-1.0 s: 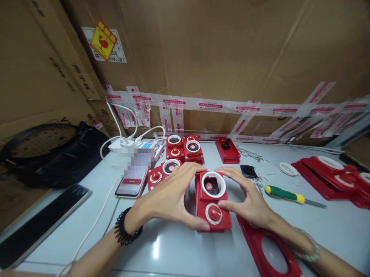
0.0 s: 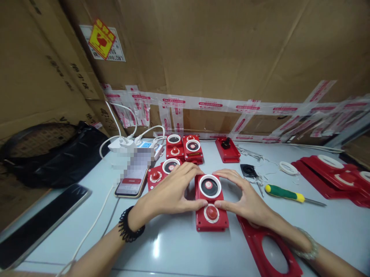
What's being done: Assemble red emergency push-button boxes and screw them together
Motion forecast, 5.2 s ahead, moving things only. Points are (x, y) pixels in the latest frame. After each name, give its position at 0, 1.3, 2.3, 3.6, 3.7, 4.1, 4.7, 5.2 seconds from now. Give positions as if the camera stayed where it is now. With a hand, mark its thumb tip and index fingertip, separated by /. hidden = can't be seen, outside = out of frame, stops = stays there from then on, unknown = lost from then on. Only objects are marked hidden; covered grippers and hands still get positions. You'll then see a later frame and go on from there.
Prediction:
red push-button box with white ring: (211, 202) (210, 201) (211, 201) (211, 201) (210, 202) (208, 203) (202, 199) (206, 201)
left hand: (207, 204)/(207, 179) (210, 204)/(216, 183) (209, 233)/(212, 177) (205, 232)/(203, 173) (203, 230)/(202, 172) (208, 227)/(209, 183) (192, 221)/(212, 187) (203, 221)/(214, 188)
right hand: (215, 203)/(213, 175) (215, 202)/(213, 174) (215, 204)/(212, 175) (215, 204)/(208, 176) (214, 204)/(208, 177) (208, 208)/(213, 192) (223, 212)/(220, 198) (220, 219)/(213, 185)

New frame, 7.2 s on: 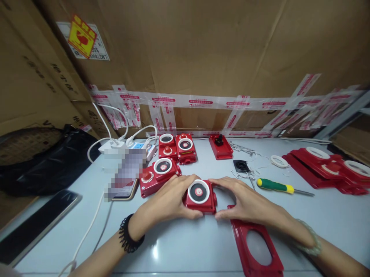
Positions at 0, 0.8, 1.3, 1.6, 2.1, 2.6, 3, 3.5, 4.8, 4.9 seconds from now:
green and yellow screwdriver: (283, 188) (285, 187) (294, 167) (312, 146) (272, 153) (276, 151) (271, 149) (268, 150) (254, 159) (254, 158)
small black square fan: (240, 166) (240, 166) (240, 166) (240, 166) (240, 166) (242, 163) (242, 154) (238, 149) stops
right hand: (217, 216)/(209, 180) (269, 187)/(266, 178) (283, 169)/(286, 164) (307, 141)/(327, 142) (268, 148)/(278, 149) (273, 147)/(282, 145) (269, 148)/(279, 143) (267, 148)/(275, 143) (251, 157)/(258, 153) (251, 157)/(257, 153)

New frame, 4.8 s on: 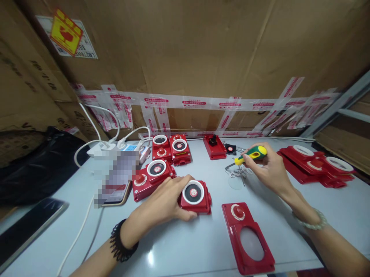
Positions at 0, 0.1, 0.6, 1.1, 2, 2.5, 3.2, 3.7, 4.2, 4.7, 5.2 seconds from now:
green and yellow screwdriver: (245, 158) (245, 157) (246, 158) (251, 155) (251, 154) (254, 158) (260, 155) (259, 154) (250, 151) stops
right hand: (243, 156)/(249, 152) (242, 156)/(248, 152) (244, 157)/(249, 153) (247, 154)/(254, 150) (247, 152)/(254, 148) (251, 156)/(259, 153) (258, 151)/(267, 147) (257, 149)/(267, 148) (248, 149)/(255, 144) (244, 151)/(250, 147) (246, 151)/(252, 146)

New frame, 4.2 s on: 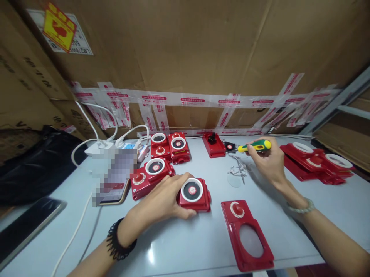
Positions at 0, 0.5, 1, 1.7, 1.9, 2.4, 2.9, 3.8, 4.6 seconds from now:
green and yellow screwdriver: (249, 148) (244, 149) (246, 148) (253, 147) (255, 147) (262, 144) (236, 160) stops
right hand: (247, 146)/(254, 141) (243, 149)/(249, 144) (245, 148)/(251, 143) (252, 146)/(258, 140) (253, 146)/(260, 140) (260, 143)/(274, 135) (234, 157)/(242, 150) (238, 151)/(241, 152) (237, 150)/(240, 153)

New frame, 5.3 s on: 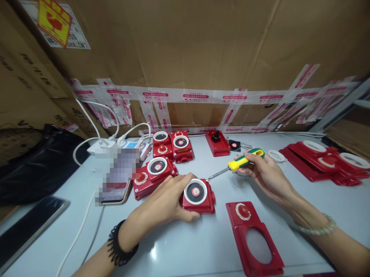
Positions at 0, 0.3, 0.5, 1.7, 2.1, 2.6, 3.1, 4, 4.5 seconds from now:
green and yellow screwdriver: (239, 162) (238, 163) (238, 162) (228, 163) (226, 162) (223, 159) (219, 162) stops
right hand: (243, 152)/(245, 155) (242, 152)/(244, 156) (242, 152)/(244, 154) (223, 167)/(228, 158) (221, 165)/(226, 155) (215, 162)/(225, 151) (208, 165)/(217, 150) (219, 153)/(207, 141) (205, 153)/(211, 153)

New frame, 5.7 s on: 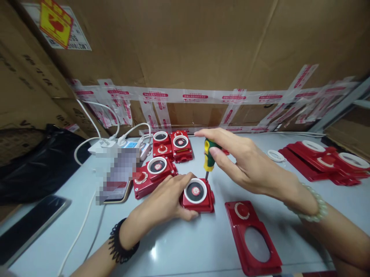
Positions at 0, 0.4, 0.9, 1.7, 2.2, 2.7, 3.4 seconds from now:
right hand: (211, 152)/(196, 135) (201, 149)/(207, 151) (201, 148)/(210, 152) (208, 146)/(208, 142) (200, 164)/(210, 159) (214, 154)/(199, 148) (210, 149)/(206, 145)

